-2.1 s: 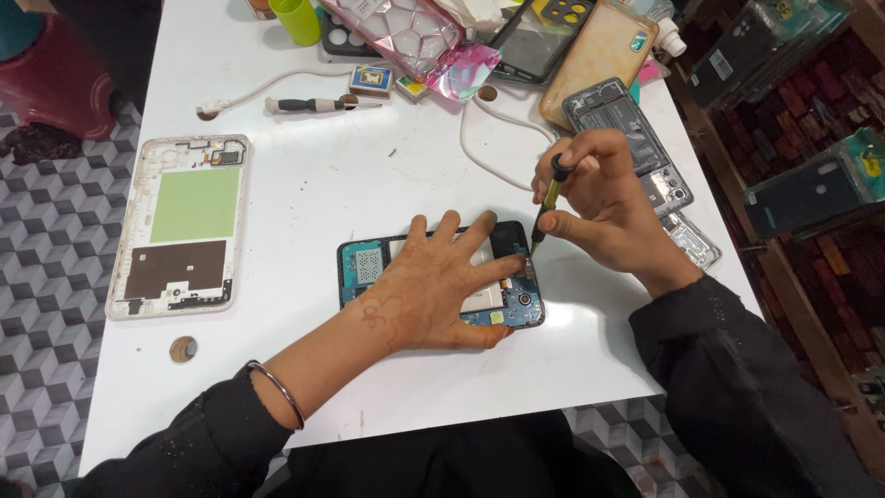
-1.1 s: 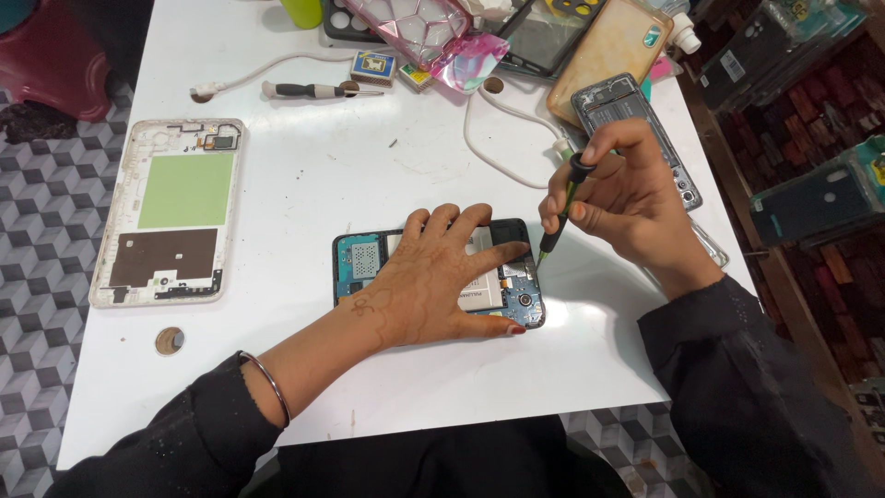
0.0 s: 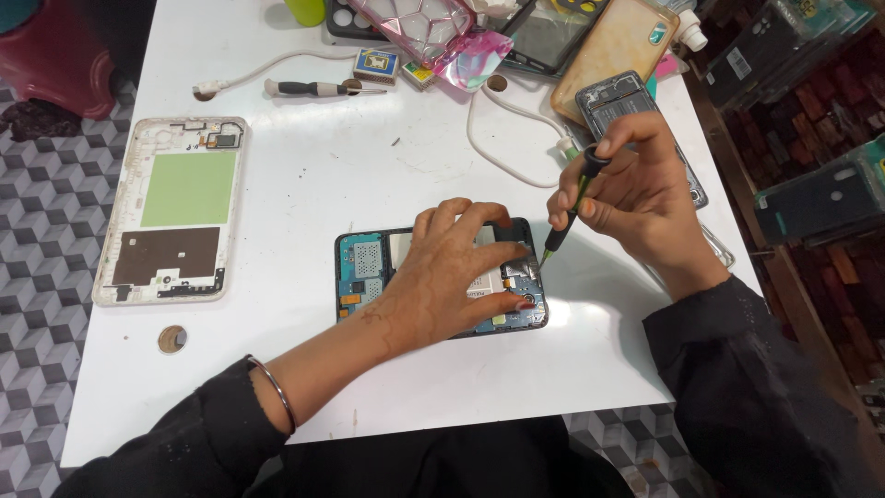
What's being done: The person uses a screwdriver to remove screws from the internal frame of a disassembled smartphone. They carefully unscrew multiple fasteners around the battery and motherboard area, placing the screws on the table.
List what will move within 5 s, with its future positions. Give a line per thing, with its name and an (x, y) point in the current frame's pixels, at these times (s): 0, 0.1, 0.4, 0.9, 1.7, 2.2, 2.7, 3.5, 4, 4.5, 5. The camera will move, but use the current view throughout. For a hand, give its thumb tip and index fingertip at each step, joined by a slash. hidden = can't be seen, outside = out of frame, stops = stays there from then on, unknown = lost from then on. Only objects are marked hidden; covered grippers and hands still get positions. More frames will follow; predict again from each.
green and black screwdriver: (574, 202) (575, 202) (574, 201) (571, 180) (505, 199) (412, 185) (339, 183) (340, 198) (340, 201) (320, 221) (313, 231)
left hand: (524, 318)/(522, 264) (527, 309)/(522, 270) (527, 304)/(525, 279) (478, 248)/(482, 244) (289, 161)/(304, 161) (326, 194)/(321, 183) (309, 246)/(320, 233) (311, 248)/(318, 237) (308, 245)/(319, 237) (315, 276)/(323, 256) (316, 288)/(312, 256)
right hand: (573, 203)/(605, 155) (573, 203)/(607, 152) (572, 206)/(608, 159) (570, 187)/(609, 142) (494, 249)/(513, 153) (391, 246)/(436, 120) (320, 237)/(355, 121) (322, 246)/(346, 142) (320, 247)/(347, 145) (323, 247)/(317, 183) (326, 247)/(308, 189)

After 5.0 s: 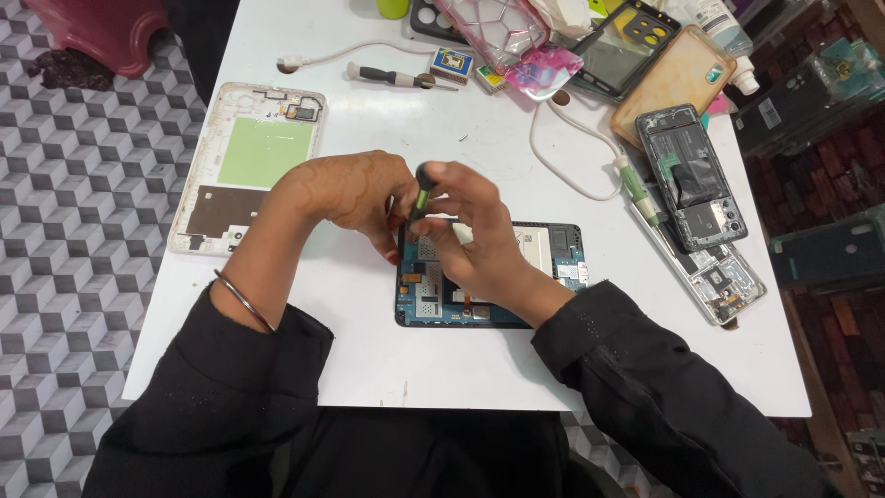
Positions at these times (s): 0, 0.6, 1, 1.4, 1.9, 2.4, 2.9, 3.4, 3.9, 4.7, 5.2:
green and black screwdriver: (419, 205) (409, 214) (419, 206) (427, 200) (430, 196) (416, 231) (414, 234) (420, 232) (428, 221) (431, 216) (418, 232)
left hand: (389, 262)/(388, 232) (393, 270)/(399, 239) (391, 257)/(397, 234) (394, 257)/(401, 238) (396, 250)/(405, 235) (385, 159)/(385, 154) (387, 155)/(392, 152) (383, 242)/(400, 224) (390, 297)/(402, 273) (386, 274)/(395, 262) (384, 284)/(398, 270)
right hand: (420, 222)/(431, 165) (416, 226)/(415, 182) (427, 220)/(433, 171) (430, 217)/(444, 169) (435, 213)/(454, 160) (419, 250)/(428, 188) (417, 254)/(423, 192) (423, 247)/(434, 184) (430, 237)/(451, 167) (433, 233)/(459, 171) (421, 248)/(433, 184)

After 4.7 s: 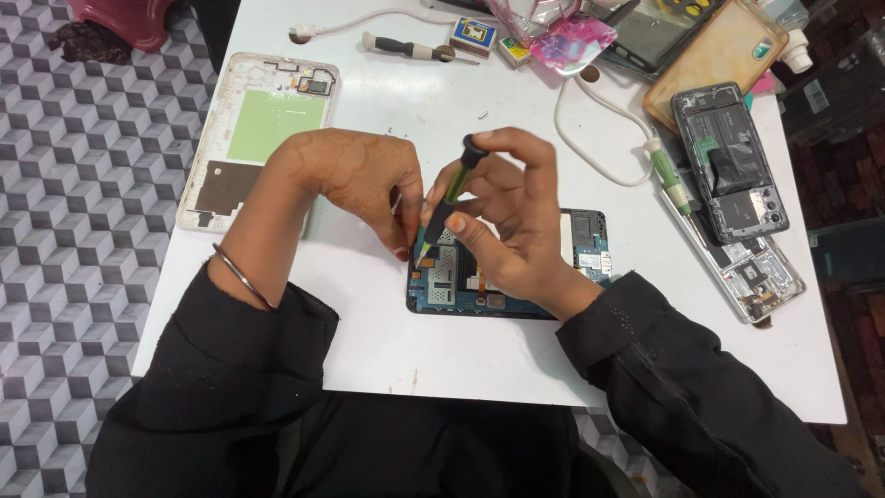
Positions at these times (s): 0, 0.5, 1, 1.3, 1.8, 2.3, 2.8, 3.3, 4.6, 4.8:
green and black screwdriver: (448, 199) (434, 216) (431, 219) (432, 217) (439, 208) (466, 180) (475, 171) (492, 136) (420, 210) (420, 210)
left hand: (399, 259)/(409, 246) (397, 269)/(412, 255) (399, 281)/(418, 265) (393, 283)/(413, 264) (365, 274)/(365, 244) (349, 295)/(341, 247) (386, 229)/(359, 198) (393, 134)/(374, 129) (414, 163)/(427, 169) (408, 162)/(424, 177)
right hand: (450, 218)/(480, 150) (437, 233)/(452, 164) (435, 236)/(450, 166) (436, 235)/(457, 167) (441, 227)/(464, 163) (460, 197)/(506, 140) (468, 188)/(516, 131) (490, 153)/(545, 83) (416, 260)/(427, 140) (417, 261)/(425, 141)

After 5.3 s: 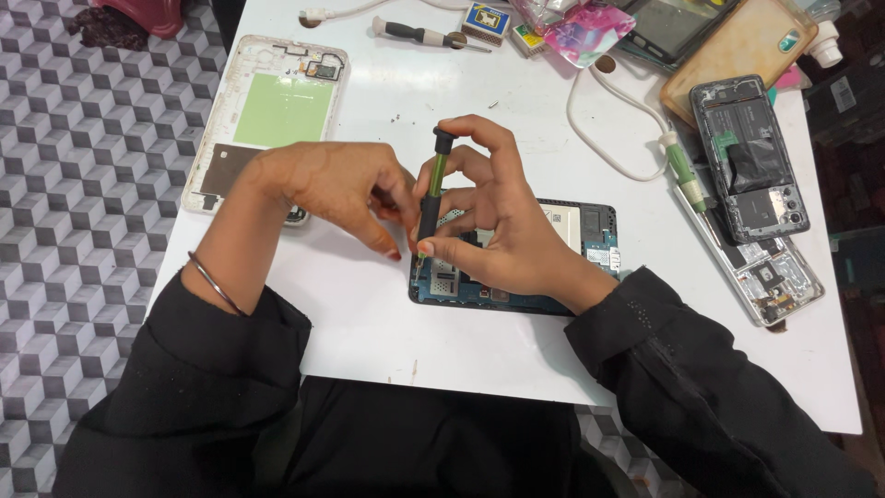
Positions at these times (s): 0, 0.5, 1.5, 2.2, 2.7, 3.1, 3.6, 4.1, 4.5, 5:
green and black screwdriver: (431, 196) (424, 215) (423, 228) (503, 162) (465, 176) (479, 162) (492, 88) (523, 107) (499, 143) (507, 171)
opened smartphone with blue circuit board: (514, 255) (514, 255) (514, 255) (514, 255) (511, 251) (516, 238) (539, 159) (535, 132) (534, 136) (540, 137)
left hand: (390, 260)/(410, 246) (394, 286)/(409, 273) (404, 298)/(414, 286) (396, 132)/(400, 130) (426, 167)/(429, 141) (429, 208)/(441, 151) (450, 155)/(463, 89) (442, 131)/(463, 94) (424, 133)/(454, 115) (435, 140)/(447, 109)
right hand: (425, 249)/(443, 124) (423, 263)/(433, 151) (422, 272)/(433, 180) (466, 271)/(485, 96) (475, 316)/(452, 146) (471, 294)/(478, 143) (488, 217)/(489, 97) (501, 150)/(519, 77) (501, 133)/(500, 121) (500, 117)/(498, 119)

